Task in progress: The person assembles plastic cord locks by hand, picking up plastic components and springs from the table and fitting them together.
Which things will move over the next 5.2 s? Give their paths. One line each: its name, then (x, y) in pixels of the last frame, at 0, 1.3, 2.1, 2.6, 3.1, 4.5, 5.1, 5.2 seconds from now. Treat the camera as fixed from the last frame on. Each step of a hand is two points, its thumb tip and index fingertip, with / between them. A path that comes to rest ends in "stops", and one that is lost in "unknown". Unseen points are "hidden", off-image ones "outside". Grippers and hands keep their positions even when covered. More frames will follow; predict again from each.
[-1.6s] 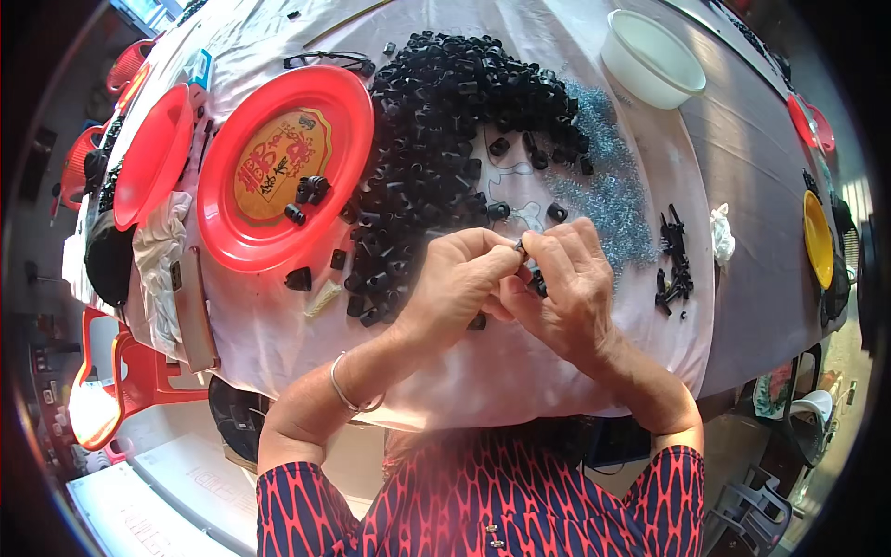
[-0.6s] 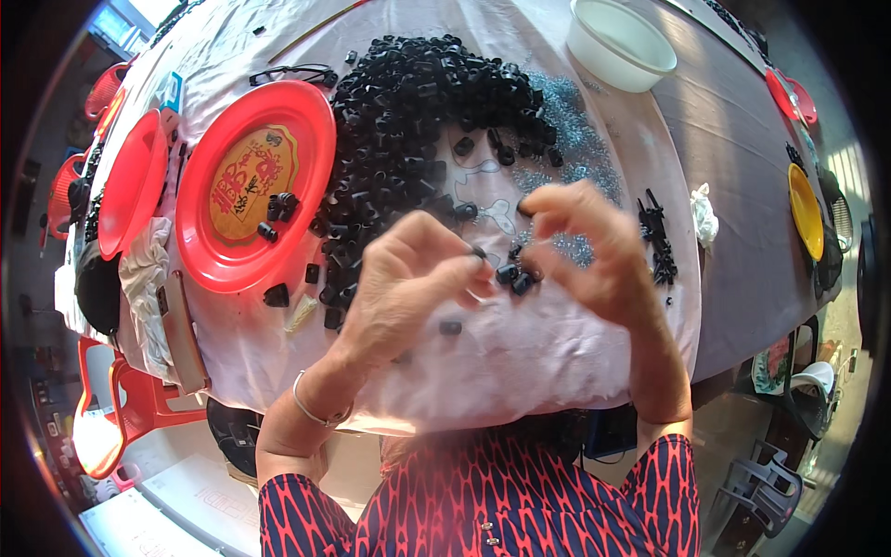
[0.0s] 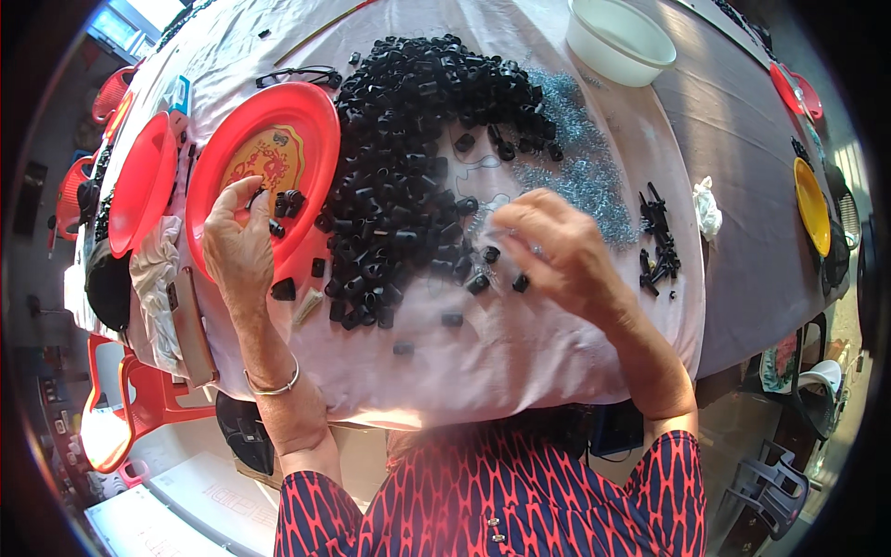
black cord lock: (256, 198) (262, 215) stops
black cord lock body: hidden (473, 208) (468, 226) (490, 252) (490, 255) (489, 250) (503, 267) (506, 271)
left hand: (262, 191)/(256, 178) (467, 217)/(463, 197) (462, 241)/(464, 222) (489, 267)/(488, 246) stops
right hand: (512, 238)/(505, 219) (525, 244)/(523, 231) (503, 260)/(502, 250) (519, 260)/(513, 247) (520, 262)/(510, 250) (535, 265)/(536, 251) (536, 268)/(526, 253) (534, 267)/(523, 253)

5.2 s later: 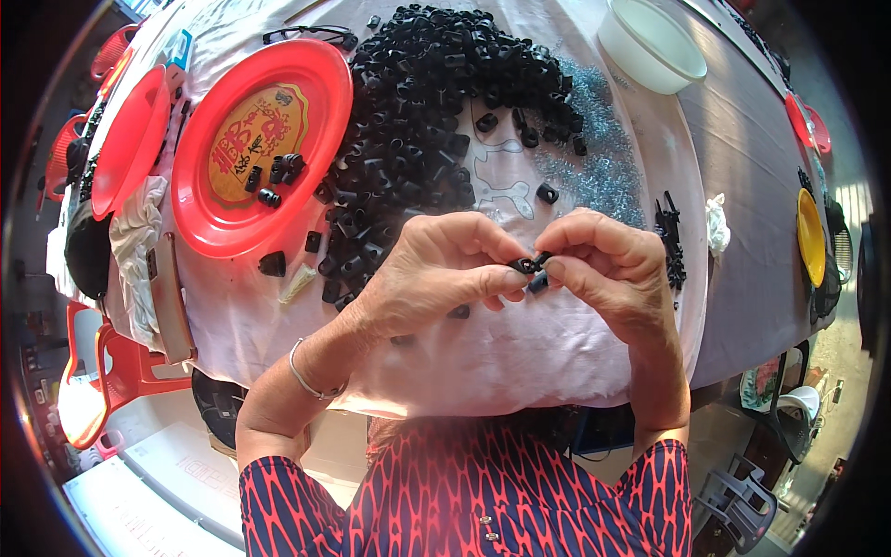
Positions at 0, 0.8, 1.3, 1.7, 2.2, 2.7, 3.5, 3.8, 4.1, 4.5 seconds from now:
black cord lock body: (522, 265) (523, 273) (521, 286) (527, 280) (524, 269) (515, 258) (523, 251) (521, 249) (519, 243) (522, 239)
black cord lock plunger: (542, 259) (532, 264) (531, 277) (533, 269) (533, 260) (523, 250) hidden hidden hidden hidden
left hand: (521, 279)/(521, 261) (509, 274)/(517, 264) (512, 292)/(514, 280) (526, 288)/(518, 284) (522, 279)/(523, 272) (519, 264)/(521, 258) (525, 252)/(527, 254) (518, 247)/(523, 248) (518, 237)/(520, 241) (516, 234)/(515, 233)
right hand: (552, 264)/(543, 248) (542, 265)/(540, 255) (540, 279)/(535, 268) (547, 273)/(537, 265) (540, 262)/(538, 255) (531, 254)/(538, 249) (513, 282)/(530, 235) (515, 268)/(530, 229) (517, 262)/(527, 220) (522, 256)/(531, 219)

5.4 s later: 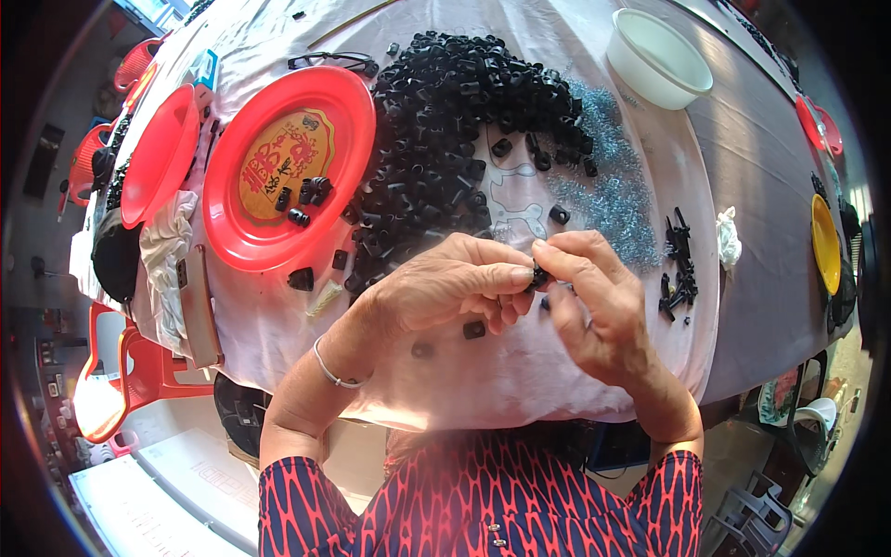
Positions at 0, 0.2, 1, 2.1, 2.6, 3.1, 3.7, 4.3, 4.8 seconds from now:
black cord lock body: (537, 277) (536, 281) (537, 293) (536, 302) (536, 313) (537, 308) (538, 298) (534, 276) (535, 300)
black cord lock plunger: hidden (539, 267) (553, 278) (542, 291) (542, 301) (543, 295) (546, 283) (559, 269) (552, 288)
left hand: (522, 269)/(536, 286) (522, 272)/(531, 294) (532, 293)/(540, 304) (532, 302)/(525, 319) (528, 317)/(532, 328) (533, 309)/(531, 326) (535, 308)/(538, 320) (531, 286)/(539, 282) (530, 315)/(544, 308)
right hand: (549, 295)/(546, 254) (550, 278)/(539, 261) (556, 293)/(554, 275) (552, 296)/(545, 286) (549, 307)/(545, 293) (551, 297)/(550, 286) (551, 290)/(542, 279) (568, 271)/(560, 256) (559, 292)/(552, 276)

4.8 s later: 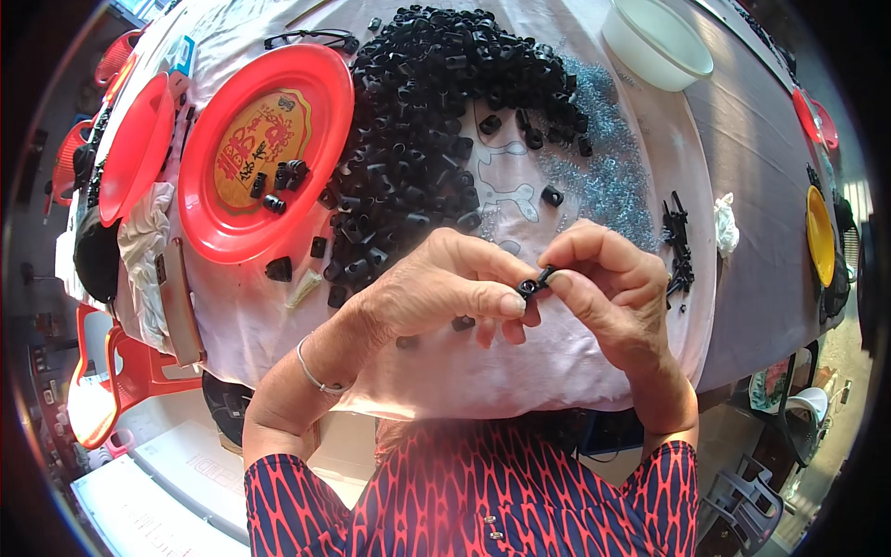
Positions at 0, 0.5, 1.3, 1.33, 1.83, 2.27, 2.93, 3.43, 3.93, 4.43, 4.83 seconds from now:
black cord lock body: (528, 288) (530, 298) (534, 283) (534, 279) (539, 265) hidden hidden hidden hidden (519, 263) (515, 265)
left hand: (522, 305)/(537, 296) (523, 320)/(530, 309) (529, 298)/(532, 297) (528, 293)/(532, 292) (532, 265)/(539, 279) (510, 258)/(518, 286) (478, 253)/(492, 265) (475, 254)/(470, 244) (478, 261)/(470, 261) (525, 262)/(500, 249) (528, 269)/(500, 238)
right hand: (553, 280)/(546, 263) (550, 290)/(541, 275) (536, 296)/(545, 272) (533, 299)/(543, 270) (527, 289)/(543, 245) (516, 281)/(537, 270) (495, 269)/(514, 252) (480, 277)/(504, 264) (479, 278)/(505, 271) (507, 281)/(529, 258) (516, 271)/(533, 247)

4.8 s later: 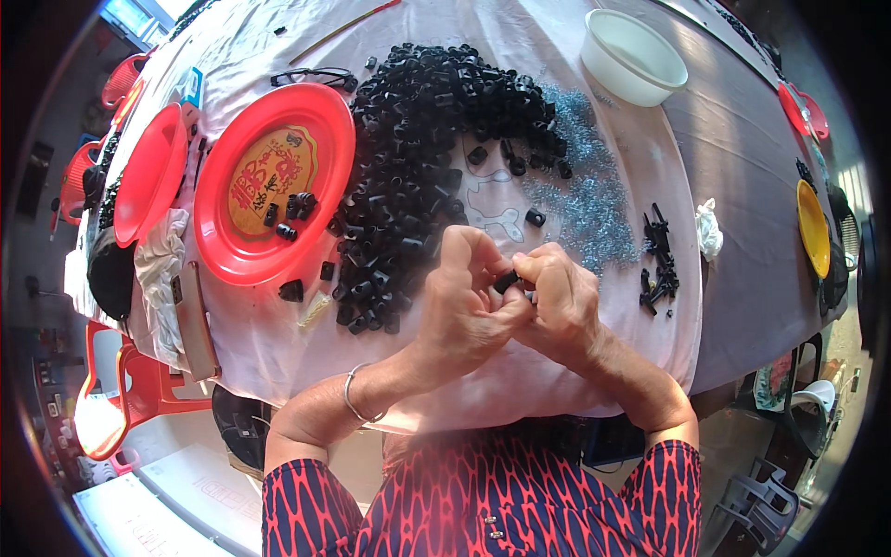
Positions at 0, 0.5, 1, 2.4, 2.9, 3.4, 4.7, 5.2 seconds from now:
black cord lock body: (505, 281) (506, 277) (519, 288) (515, 303) (404, 191) (302, 167) stops
left hand: (519, 285)/(491, 258) (520, 282)/(489, 255) (500, 261)/(507, 280) (507, 296)/(519, 300) (396, 214)/(394, 191) (359, 185)/(348, 171) (500, 325)/(511, 306) (502, 348)/(510, 329)
right hand: (509, 288)/(521, 265) (507, 277)/(522, 259) (501, 300)/(530, 268) (506, 299)/(519, 284) (559, 220)/(563, 201) (534, 238)/(536, 227) (499, 212)/(480, 190) (560, 235)/(549, 214)

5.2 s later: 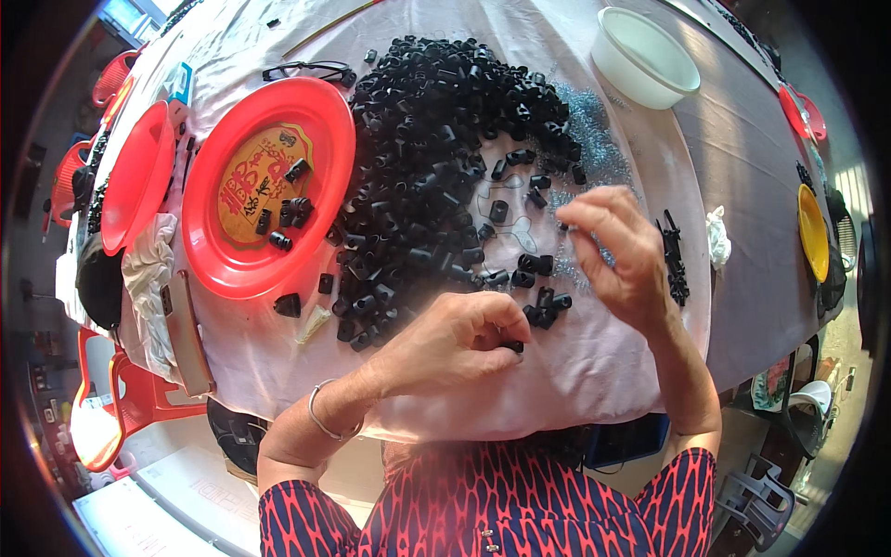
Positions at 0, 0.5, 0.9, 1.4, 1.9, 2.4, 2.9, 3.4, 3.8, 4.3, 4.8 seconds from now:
black cord lock body: (512, 345) (502, 292) (416, 215) (455, 235) (491, 269) (509, 297) (513, 306) (538, 372) (517, 359) (483, 309) (503, 305)
left hand: (511, 363)/(519, 343) (505, 310)/(501, 284) (424, 227)/(417, 207) (464, 247)/(456, 227) (495, 285)/(485, 266) (508, 315)/(496, 294) (521, 321)/(504, 300) (530, 389)/(537, 374) (508, 370)/(515, 358) (469, 325)/(485, 298) (498, 320)/(507, 302)
right hand: (573, 246)/(563, 225) (499, 239)/(497, 226) (548, 285)/(545, 274) (519, 291)/(517, 282) (540, 282)/(541, 271) (539, 301)/(533, 284) (541, 315)/(530, 289) (538, 380)/(537, 359) (596, 301)/(597, 280) (553, 290)/(563, 285) (547, 292)/(549, 283)

